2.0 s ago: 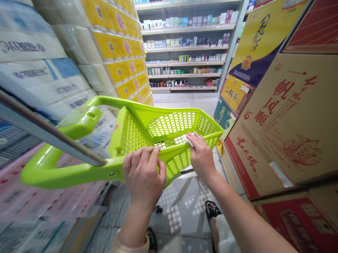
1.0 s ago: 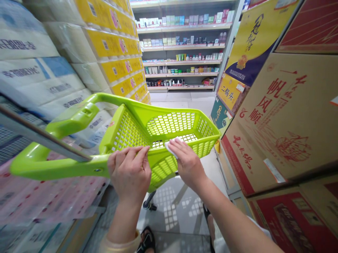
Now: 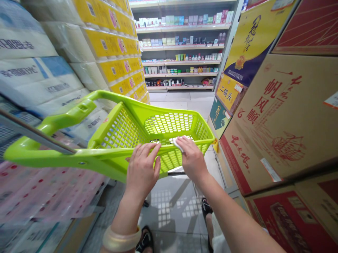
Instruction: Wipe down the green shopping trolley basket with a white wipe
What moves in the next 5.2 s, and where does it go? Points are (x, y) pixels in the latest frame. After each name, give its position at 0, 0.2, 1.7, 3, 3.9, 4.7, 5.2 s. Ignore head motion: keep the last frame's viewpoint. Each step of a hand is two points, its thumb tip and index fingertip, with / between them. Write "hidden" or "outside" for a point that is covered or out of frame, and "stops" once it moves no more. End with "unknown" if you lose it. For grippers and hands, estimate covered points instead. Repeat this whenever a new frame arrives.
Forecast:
white wipe: (177, 143) (188, 141) (184, 144) (177, 152) (180, 160) (172, 159) (167, 159)
left hand: (160, 156)/(164, 146) (157, 155)/(159, 146) (153, 156)/(155, 145) (164, 165)/(167, 148) (154, 163)/(158, 149) (152, 164)/(157, 147) (159, 162)/(162, 150)
right hand: (180, 153)/(168, 143) (190, 148)/(181, 139) (188, 150)/(179, 141) (185, 160)/(173, 152) (189, 168)/(173, 160) (165, 164)/(155, 157) (176, 168)/(165, 158)

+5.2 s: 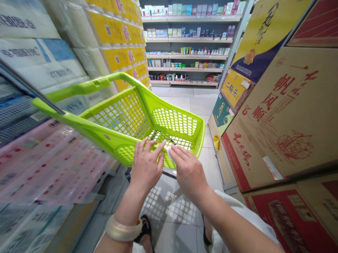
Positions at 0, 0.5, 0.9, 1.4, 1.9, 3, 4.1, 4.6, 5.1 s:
green shopping trolley: (144, 126) (143, 125) (147, 121) (151, 122) (156, 125) (166, 122) stops
white wipe: (170, 150) (178, 160) (189, 151) (183, 158) (191, 164) (183, 157) (191, 151) (198, 148) (201, 145)
left hand: (161, 153)/(164, 142) (155, 149)/(158, 144) (161, 148)/(166, 137) (175, 156)/(181, 155) (183, 162)/(190, 161) (172, 165)/(171, 149) (171, 167)/(173, 155) (171, 166)/(171, 157) (173, 166)/(172, 158)
right hand: (178, 160)/(167, 150) (191, 166)/(175, 162) (199, 156)/(186, 152) (192, 164)/(178, 160) (199, 165)/(187, 162) (190, 171)/(176, 160) (199, 158)/(186, 149) (205, 156)/(192, 145) (207, 155)/(195, 143)

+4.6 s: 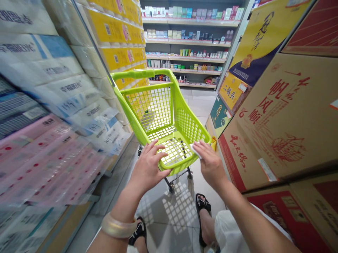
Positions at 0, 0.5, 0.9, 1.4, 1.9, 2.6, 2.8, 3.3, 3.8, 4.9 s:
green shopping trolley: (163, 122) (163, 122) (163, 121) (163, 122) (162, 122) (162, 121) (162, 122) (163, 122) (163, 125) (158, 129)
white wipe: (195, 149) (199, 147) (196, 148) (203, 143) (199, 147) (171, 165) (203, 144) (202, 146) (181, 161) (168, 154)
left hand: (168, 167)/(168, 158) (170, 167)/(169, 159) (170, 167)/(168, 159) (169, 166)/(168, 160) (169, 167)/(168, 160) (167, 167)/(168, 159) (170, 168)/(168, 160) (161, 157)/(167, 155) (154, 151)/(158, 142) (165, 176)/(163, 171)
right hand: (202, 157)/(189, 146) (204, 156)/(192, 144) (203, 156)/(191, 146) (208, 150)/(197, 141) (203, 156)/(191, 145) (184, 173)/(168, 169) (210, 150)/(197, 142) (206, 150)/(197, 148) (189, 169)/(174, 164) (177, 164)/(163, 163)

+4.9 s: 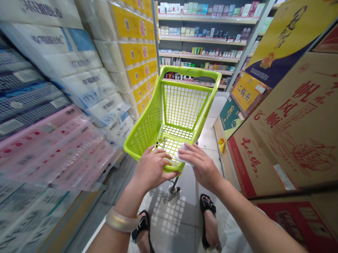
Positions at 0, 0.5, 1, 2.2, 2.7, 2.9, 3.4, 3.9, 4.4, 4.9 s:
green shopping trolley: (172, 125) (169, 126) (169, 126) (166, 126) (164, 127) (163, 127) (163, 127) (162, 127) stops
white wipe: (183, 151) (185, 145) (179, 149) (185, 144) (170, 161) (181, 146) (188, 141) (176, 155) (189, 135) (186, 136)
left hand: (177, 173)/(175, 168) (173, 176)/(167, 170) (184, 172)/(179, 163) (177, 172)/(173, 175) (173, 174)/(169, 174) (173, 173)/(169, 176) (173, 173)/(168, 177) (170, 174)/(167, 177) (171, 174)/(167, 178) (162, 176)/(160, 180)
right hand: (191, 161)/(177, 159) (192, 155)/(178, 150) (188, 155)/(175, 151) (189, 153)/(179, 146) (180, 167)/(168, 161) (187, 155)/(176, 150) (192, 151)/(181, 145) (184, 163)/(173, 158) (195, 141)/(185, 137) (189, 140)/(181, 140)

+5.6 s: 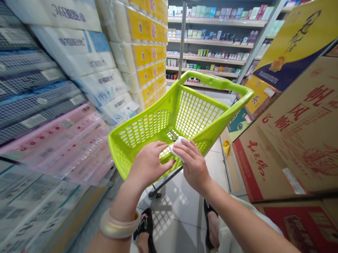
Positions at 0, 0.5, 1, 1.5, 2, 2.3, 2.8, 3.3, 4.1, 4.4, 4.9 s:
green shopping trolley: (169, 130) (168, 131) (167, 129) (167, 130) (167, 130) (167, 130) (168, 131) (168, 131) (172, 132) (176, 133) (181, 133)
white wipe: (177, 146) (172, 150) (179, 146) (173, 152) (184, 144) (198, 134) (197, 136) (199, 136) (191, 144) (176, 153) (191, 144)
left hand: (173, 159)/(170, 147) (171, 160)/(170, 156) (173, 158)/(172, 157) (171, 161)/(172, 156) (173, 159)/(172, 159) (174, 160)/(172, 161) (172, 161)/(170, 160) (170, 163)/(167, 164) (171, 165)/(169, 166) (171, 166)/(170, 165) (173, 158)/(171, 146)
right hand: (182, 157)/(170, 151) (183, 155)/(169, 150) (189, 154)/(175, 149) (176, 163)/(164, 156) (189, 150)/(177, 143) (201, 141)/(190, 134) (199, 144)/(187, 136) (201, 143)/(190, 134) (195, 150)/(182, 144) (184, 159)/(170, 154) (197, 150)/(184, 143)

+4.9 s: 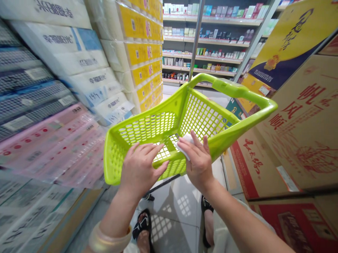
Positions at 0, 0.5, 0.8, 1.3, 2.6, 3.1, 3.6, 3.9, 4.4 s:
green shopping trolley: (175, 134) (172, 134) (172, 134) (171, 134) (169, 134) (171, 134) (169, 133) (167, 131) (169, 135)
white wipe: (184, 144) (219, 129) (188, 142) (186, 144) (223, 130) (222, 129) (225, 129) (215, 130) (229, 128)
left hand: (167, 159)/(165, 147) (179, 159)/(180, 144) (179, 158)/(179, 148) (179, 158)/(178, 152) (180, 156)/(179, 150) (180, 156)/(178, 150) (176, 155)/(175, 151) (171, 153)/(171, 151) (166, 156)/(166, 156)
right hand: (191, 151)/(177, 143) (221, 137)/(209, 128) (196, 149)/(183, 143) (192, 151)/(178, 146) (222, 137)/(212, 128) (222, 138)/(210, 128) (222, 138)/(211, 129) (218, 137)/(205, 128) (233, 134)/(220, 122)

